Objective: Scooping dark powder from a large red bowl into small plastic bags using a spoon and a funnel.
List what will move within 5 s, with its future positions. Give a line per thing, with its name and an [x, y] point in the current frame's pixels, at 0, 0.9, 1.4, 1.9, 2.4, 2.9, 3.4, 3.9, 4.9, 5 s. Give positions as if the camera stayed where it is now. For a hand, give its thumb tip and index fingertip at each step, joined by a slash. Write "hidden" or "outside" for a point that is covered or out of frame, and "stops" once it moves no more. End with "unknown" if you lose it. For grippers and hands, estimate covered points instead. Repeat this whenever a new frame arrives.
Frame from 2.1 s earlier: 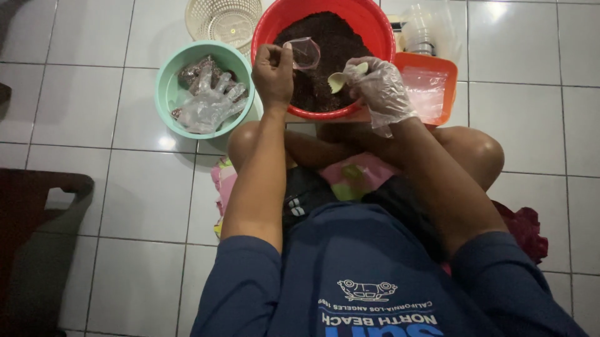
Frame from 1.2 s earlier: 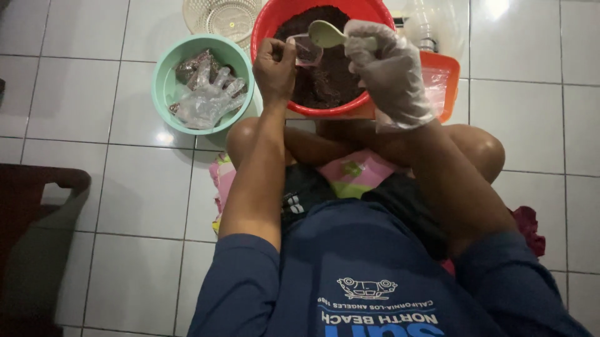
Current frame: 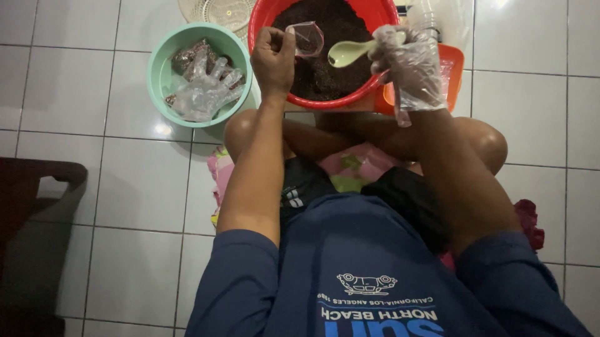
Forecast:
pale green plastic spoon: [360, 50] [360, 49] [351, 65] [358, 24] [352, 24] [358, 64] [362, 47] [340, 28] [360, 54] [365, 44]
right hand: [376, 29]/[371, 41] [369, 40]/[363, 40] [368, 46]/[368, 51] [387, 4]/[383, 12] [372, 30]/[365, 26] [367, 54]/[360, 59] [380, 31]/[375, 36] [344, 29]/[349, 15] [377, 38]/[373, 43] [379, 29]/[375, 34]

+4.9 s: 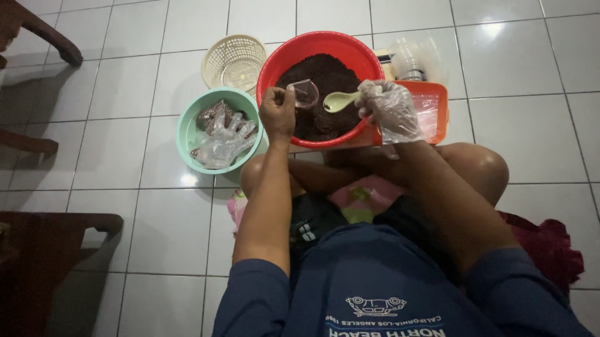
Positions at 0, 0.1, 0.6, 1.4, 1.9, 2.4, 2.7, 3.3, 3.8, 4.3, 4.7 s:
pale green plastic spoon: [349, 98] [352, 90] [326, 76] [348, 100] [347, 72] [349, 76] [354, 98] [355, 101] [334, 75] [351, 84] [349, 104]
right hand: [361, 84]/[359, 88] [361, 78]/[359, 81] [338, 82]/[332, 76] [356, 88]/[357, 93] [366, 64]/[359, 64] [358, 73]/[360, 65] [363, 93]/[363, 89] [368, 87]/[364, 93] [363, 66]/[349, 65] [357, 90]/[351, 84] [356, 93]/[353, 95]

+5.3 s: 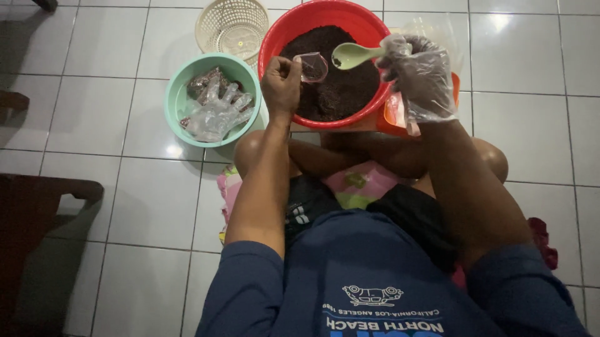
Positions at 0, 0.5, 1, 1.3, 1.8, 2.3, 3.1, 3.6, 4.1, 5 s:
pale green plastic spoon: [365, 54] [352, 50] [358, 87] [359, 86] [368, 63] [346, 51] [369, 69] [362, 74] [361, 76] [355, 79]
small clear plastic bag: [312, 68] [312, 68] [311, 67] [312, 68] [312, 67] [311, 68] [308, 59] [304, 60] stops
left hand: [296, 60]/[293, 71] [295, 62]/[292, 71] [296, 59]/[292, 70] [296, 60]/[291, 71] [295, 60]/[291, 71] [295, 59]/[292, 73] [292, 57]/[286, 55] [284, 55]/[283, 65] [287, 55]/[285, 66] [286, 57]/[285, 71]
right hand: [391, 41]/[385, 43] [369, 56]/[363, 51] [367, 81]/[360, 84] [369, 75]/[370, 77] [404, 52]/[386, 58] [363, 57]/[356, 53] [378, 68]/[369, 70] [371, 68]/[367, 72] [371, 63]/[371, 69] [369, 63]/[366, 78]

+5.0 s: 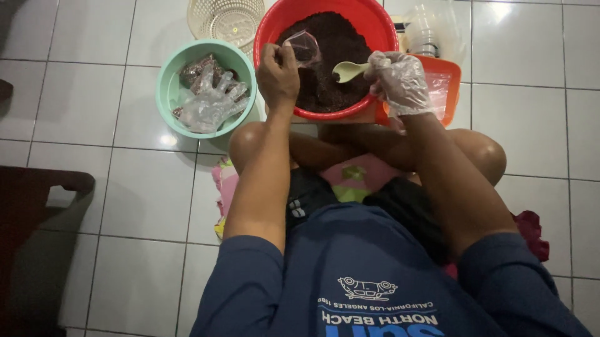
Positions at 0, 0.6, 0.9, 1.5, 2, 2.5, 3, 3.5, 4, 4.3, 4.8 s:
pale green plastic spoon: [357, 68] [346, 31] [339, 32] [359, 75] [362, 65] [337, 36] [363, 61] [358, 77] [362, 56] [363, 39] [339, 28]
right hand: [372, 52]/[368, 68] [364, 34]/[360, 24] [356, 40]/[350, 35] [370, 68]/[362, 74] [380, 49]/[377, 55] [350, 38]/[345, 37] [375, 57]/[367, 65] [368, 66]/[370, 65] [382, 40]/[379, 53] [387, 22]/[380, 32] [358, 32]/[352, 27]

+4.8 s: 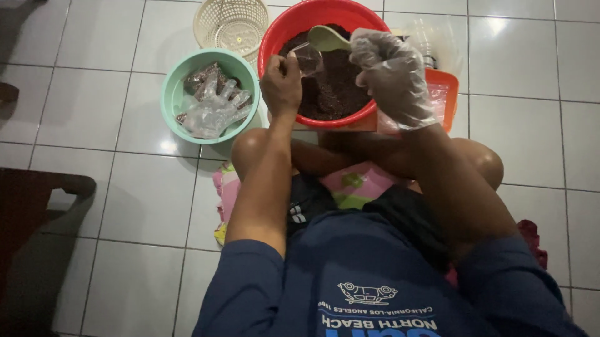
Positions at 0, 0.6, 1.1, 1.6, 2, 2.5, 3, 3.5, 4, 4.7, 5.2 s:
pale green plastic spoon: [340, 41] [356, 88] [359, 79] [349, 46] [364, 51] [359, 90] [367, 63] [346, 45] [358, 87] [357, 48] [355, 50]
right hand: [358, 45]/[354, 40] [368, 82]/[360, 86] [378, 64]/[373, 73] [357, 36]/[354, 38] [380, 49]/[379, 43] [366, 80]/[362, 79] [389, 49]/[380, 60] [362, 52]/[353, 46] [363, 79]/[361, 78] [396, 38]/[383, 37] [370, 55]/[360, 59]

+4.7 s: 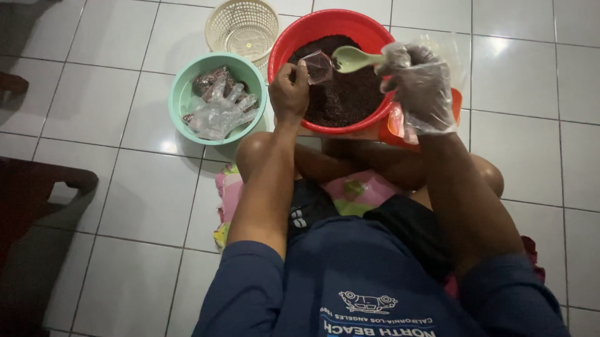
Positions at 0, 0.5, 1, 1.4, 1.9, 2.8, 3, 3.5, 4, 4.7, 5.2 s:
pale green plastic spoon: [367, 59] [364, 61] [363, 97] [372, 79] [349, 58] [362, 95] [368, 86] [355, 55] [366, 68] [369, 92] [351, 53]
right hand: [405, 52]/[392, 50] [379, 66]/[369, 70] [372, 88]/[367, 98] [394, 68]/[388, 78] [378, 76]/[371, 76] [374, 83]/[371, 95] [385, 77]/[381, 80] [385, 50]/[375, 50] [385, 65]/[375, 72] [385, 79]/[381, 85] [376, 44]/[365, 48]

